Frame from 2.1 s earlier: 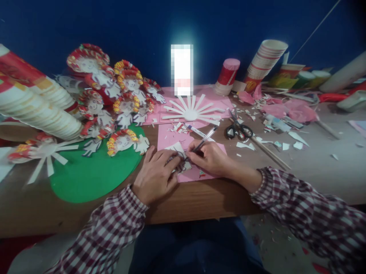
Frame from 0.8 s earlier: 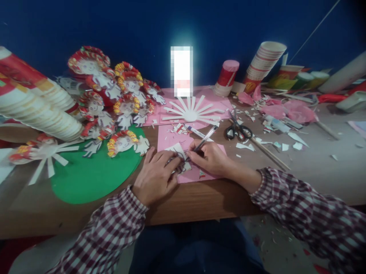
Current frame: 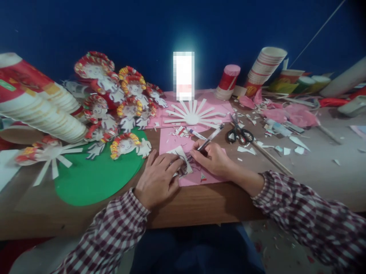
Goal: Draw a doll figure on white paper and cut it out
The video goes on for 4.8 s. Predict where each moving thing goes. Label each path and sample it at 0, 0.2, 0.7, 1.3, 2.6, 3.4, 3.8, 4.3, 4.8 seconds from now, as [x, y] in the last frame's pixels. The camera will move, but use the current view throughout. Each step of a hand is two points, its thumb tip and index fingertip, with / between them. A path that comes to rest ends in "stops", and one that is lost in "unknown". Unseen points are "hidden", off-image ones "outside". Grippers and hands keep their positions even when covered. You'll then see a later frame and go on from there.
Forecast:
black and clear pen: [209, 140] [209, 141] [211, 140] [200, 137] [196, 141] stops
right hand: [193, 151]/[195, 156] [192, 151]/[194, 156] [194, 148]/[193, 148] [185, 149]/[185, 152] [184, 151]/[184, 155] stops

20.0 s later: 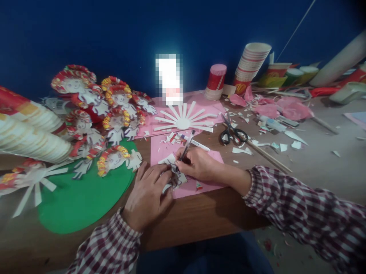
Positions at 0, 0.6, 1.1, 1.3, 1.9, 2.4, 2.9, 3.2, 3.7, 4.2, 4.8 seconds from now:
black and clear pen: [186, 146] [186, 145] [185, 145] [185, 145] [190, 144] [195, 137] [195, 136] [193, 139] [190, 146] [192, 152] [192, 153]
right hand: [179, 164]/[178, 165] [179, 165]/[180, 167] [180, 165]/[180, 168] [179, 166]/[180, 168] [181, 157]/[183, 161] [183, 139]/[186, 150] [183, 138]/[186, 149] [181, 141]/[182, 144] [178, 156]/[176, 156] [178, 163]/[178, 164] [178, 164]/[177, 165]

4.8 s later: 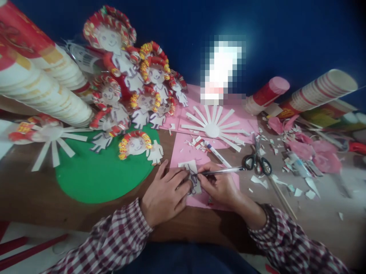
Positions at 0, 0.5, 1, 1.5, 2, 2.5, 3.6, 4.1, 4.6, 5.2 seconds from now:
black and clear pen: [218, 172] [218, 172] [218, 173] [218, 172] [223, 165] [222, 168] [226, 178] [222, 178] stops
right hand: [200, 175]/[198, 176] [199, 175]/[199, 176] [200, 176]/[198, 176] [200, 176]/[198, 176] [204, 169]/[203, 170] [207, 176]/[206, 176] [207, 186]/[206, 187] [205, 185]/[201, 184] stops

